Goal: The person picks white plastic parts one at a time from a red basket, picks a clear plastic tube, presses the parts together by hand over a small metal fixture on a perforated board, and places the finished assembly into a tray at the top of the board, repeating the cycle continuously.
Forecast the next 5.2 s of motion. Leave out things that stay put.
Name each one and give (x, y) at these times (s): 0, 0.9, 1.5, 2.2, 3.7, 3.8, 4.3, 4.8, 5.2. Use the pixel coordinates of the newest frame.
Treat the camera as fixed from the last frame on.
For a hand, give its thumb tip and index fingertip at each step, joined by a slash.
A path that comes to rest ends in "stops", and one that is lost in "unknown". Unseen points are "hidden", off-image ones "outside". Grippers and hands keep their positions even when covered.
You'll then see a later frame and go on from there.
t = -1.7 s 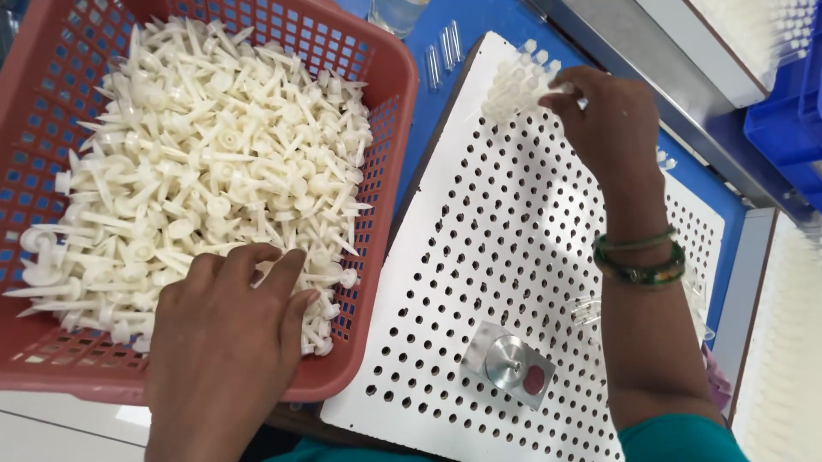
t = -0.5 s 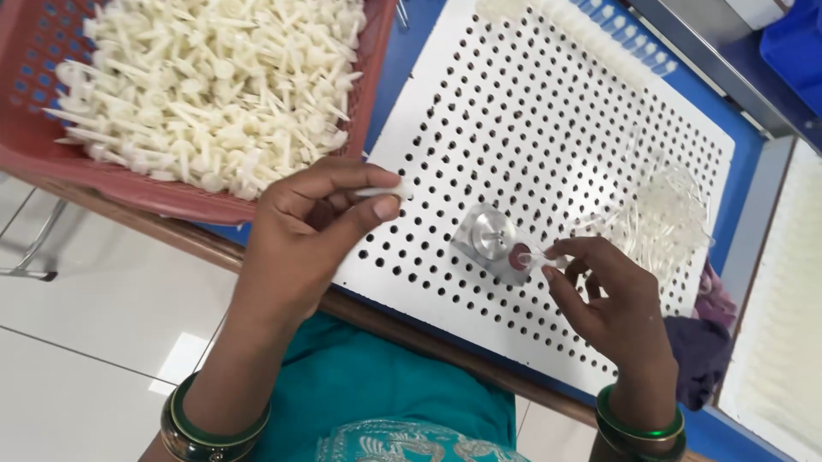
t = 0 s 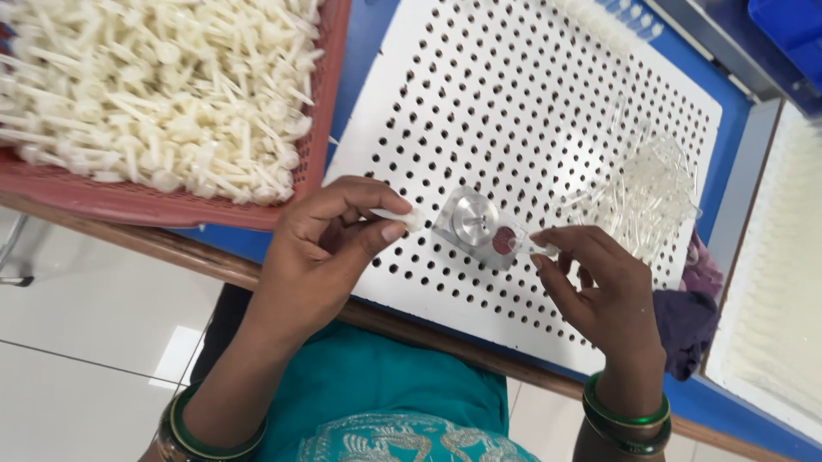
white plastic spike: (402, 219) (428, 227) (471, 259) outside hidden hidden hidden hidden hidden
clear plastic tube: (529, 245) (526, 248) (497, 261) outside hidden hidden hidden hidden hidden
white plastic spike: hidden hidden hidden hidden (372, 216) (402, 228) (500, 267) (497, 131) outside
clear plastic tube: hidden hidden hidden hidden (522, 260) (525, 260) (522, 267) (525, 136) outside
left hand: (396, 229)/(399, 210) (417, 232)/(430, 224) (453, 276)/(473, 268) (259, 152)/(245, 115) (376, 217)/(377, 204) (404, 233)/(406, 217) (479, 278)/(494, 240) (344, 174)/(316, 118) (257, 165)/(257, 144)
right hand: (540, 260)/(541, 241) (531, 261)/(538, 241) (522, 250)/(497, 248) outside (516, 272)/(524, 252) (517, 274)/(525, 252) (544, 265)/(530, 248) (526, 136)/(521, 122) outside

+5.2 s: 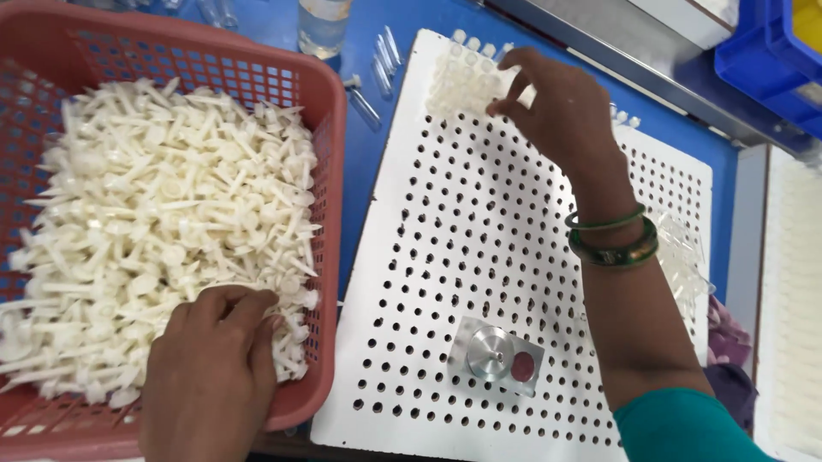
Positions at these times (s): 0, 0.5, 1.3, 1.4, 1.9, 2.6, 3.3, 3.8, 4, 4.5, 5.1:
white plastic spike: hidden hidden (309, 354) (397, 377) (528, 400) (486, 94) hidden hidden hidden hidden hidden
clear plastic tube: hidden hidden (548, 379) (562, 385) (550, 387) (501, 87) hidden hidden hidden hidden hidden
white plastic spike: hidden hidden hidden hidden hidden hidden hidden (330, 355) (367, 383) (433, 378) (524, 388)
clear plastic tube: hidden hidden hidden hidden hidden hidden hidden (584, 300) (576, 337) (544, 360) (553, 369)
left hand: (271, 324)/(268, 300) (232, 318)/(232, 293) (316, 351)/(297, 332) (384, 375)/(385, 355) (511, 408)/(524, 399) (269, 321)/(258, 291) (252, 306)/(242, 286) (303, 361)/(311, 327) (338, 377)/(356, 350) (425, 391)/(406, 323) (511, 400)/(497, 336)
right hand: (493, 109)/(511, 75) (586, 346)/(609, 337) (550, 394)/(559, 367) (566, 404)/(577, 378) (572, 391)/(555, 371) (480, 104)/(490, 85) (585, 275)/(602, 270) (588, 316)/(594, 301) (585, 342)/(584, 327) (546, 370)/(554, 347) (563, 379)/(556, 359)

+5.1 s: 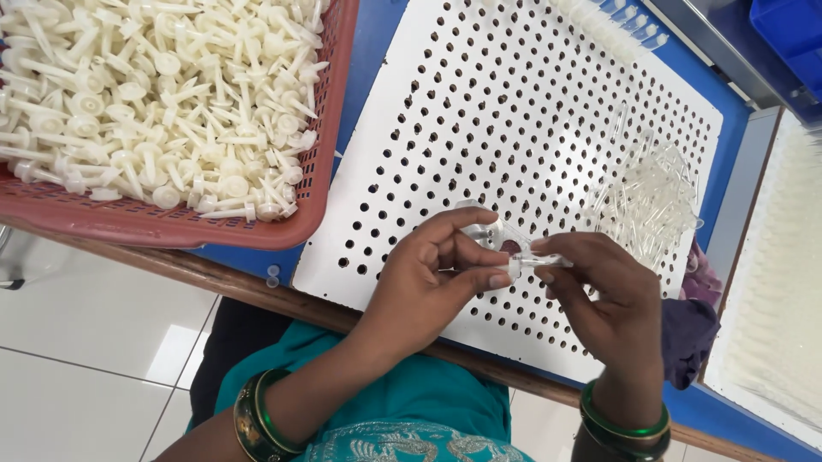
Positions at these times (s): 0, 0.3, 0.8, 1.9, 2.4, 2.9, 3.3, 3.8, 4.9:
white plastic spike: (511, 267) (505, 271) (492, 267) hidden hidden hidden hidden hidden hidden
clear plastic tube: (542, 261) (534, 263) (508, 261) hidden hidden hidden hidden hidden hidden
white plastic spike: hidden hidden hidden hidden hidden hidden (171, 116) (510, 275) outside
clear plastic tube: hidden hidden hidden hidden hidden (543, 262) (533, 268) (554, 271) outside
left hand: (497, 276)/(492, 216) (495, 278)/(492, 212) (467, 278)/(487, 224) (248, 151)/(232, 137) (233, 147)/(235, 149) (222, 118)/(227, 116) (214, 106)/(193, 80) (493, 279)/(490, 212) (264, 136)/(231, 80)
right hand: (551, 273)/(548, 250) (563, 264)/(546, 246) (530, 249)/(507, 246) (553, 34)/(582, 10) (585, 204)/(613, 208) (538, 272)/(543, 248) (525, 280)/(539, 258) (558, 283)/(561, 263) outside

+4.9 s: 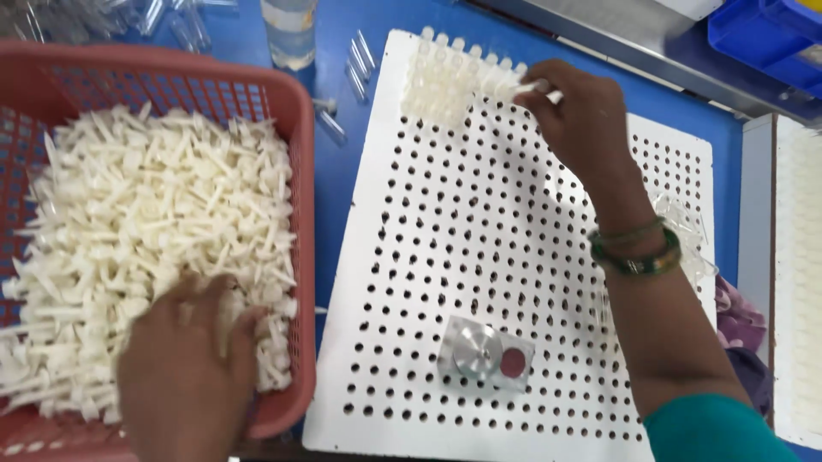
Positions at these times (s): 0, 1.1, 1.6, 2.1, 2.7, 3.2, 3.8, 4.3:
white plastic spike: hidden (187, 335) (392, 386) (518, 403) (479, 295) (467, 179) (461, 369) (502, 195)
clear plastic tube: hidden (529, 367) (535, 372) (541, 383) (507, 280) (491, 166) (494, 352) (525, 192)
left hand: (243, 308)/(203, 270) (173, 309)/(175, 308) (409, 392)/(398, 334) (511, 410)/(479, 333) (281, 358)/(194, 311) (266, 323)/(233, 291) (424, 406)/(427, 378) (287, 333)/(282, 316)
right hand: (512, 99)/(528, 80) (539, 381)/(533, 360) (540, 390)/(546, 367) (553, 382)/(541, 366) (523, 285)/(508, 273) (506, 167)/(491, 153) (523, 342)/(502, 313) (538, 195)/(526, 182)

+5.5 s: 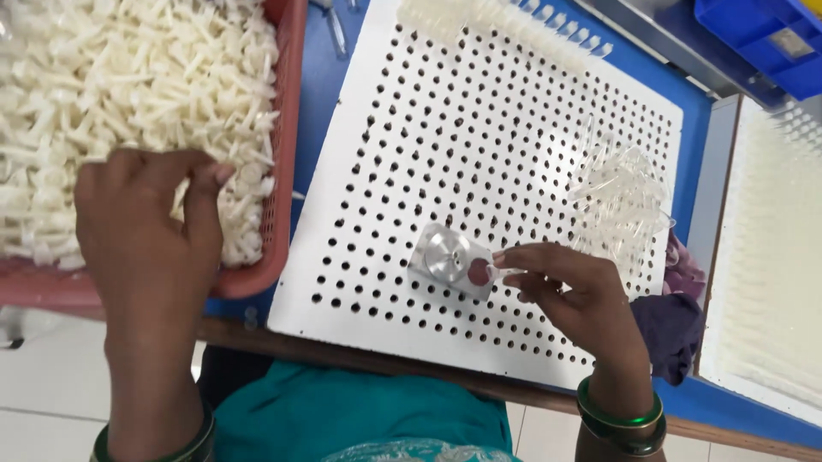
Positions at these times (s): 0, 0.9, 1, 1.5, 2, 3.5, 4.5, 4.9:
white plastic spike: hidden (486, 290) (483, 293) (448, 253) (493, 44) hidden hidden hidden
clear plastic tube: (503, 271) (517, 280) (509, 285) (475, 245) (518, 37) hidden hidden hidden
white plastic spike: hidden hidden hidden hidden hidden (160, 177) (478, 296) (473, 272)
clear plastic tube: hidden hidden hidden hidden hidden (503, 288) (504, 287) (489, 266)
left hand: (213, 173)/(212, 167) (479, 295)/(475, 245) (473, 294)/(475, 246) (405, 262)/(388, 209) (213, 206)/(184, 175) (171, 196)/(162, 177) (470, 303)/(463, 238) (456, 295)/(462, 246)
right hand: (518, 278)/(508, 254) (525, 286)/(519, 273) (522, 286)/(511, 275) (507, 237)/(484, 241) (498, 46)/(500, 29) (511, 292)/(502, 277) (517, 291)/(512, 272) (498, 277)/(486, 259)

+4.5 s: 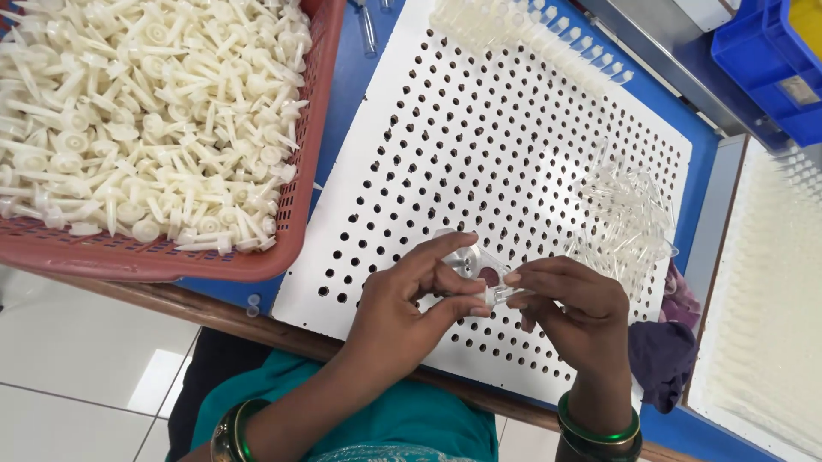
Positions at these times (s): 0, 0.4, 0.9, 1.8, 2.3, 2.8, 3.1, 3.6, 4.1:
white plastic spike: (483, 299) (480, 275) (529, 25) hidden hidden hidden hidden hidden hidden
clear plastic tube: (507, 294) (497, 270) (548, 19) hidden hidden hidden hidden hidden hidden
white plastic spike: hidden hidden hidden hidden (78, 155) (271, 194) (450, 281) (466, 289) (450, 292)
clear plastic tube: hidden hidden hidden hidden (493, 280) (501, 276) (513, 280) (489, 282) (480, 283)
left hand: (474, 305)/(473, 240) (463, 295)/(476, 245) (222, 172)/(196, 141) (201, 163)/(177, 164) (43, 98)/(62, 145) (283, 197)/(292, 176) (452, 292)/(447, 229) (467, 302)/(443, 215) (431, 310)/(385, 203)
right hand: (520, 299)/(517, 279) (503, 283)/(492, 264) (524, 36)/(539, 18) (590, 139)/(602, 130) (501, 291)/(497, 266) (495, 291)/(511, 266) (521, 288)/(524, 270) (514, 269)/(487, 269) (492, 286)/(482, 263)

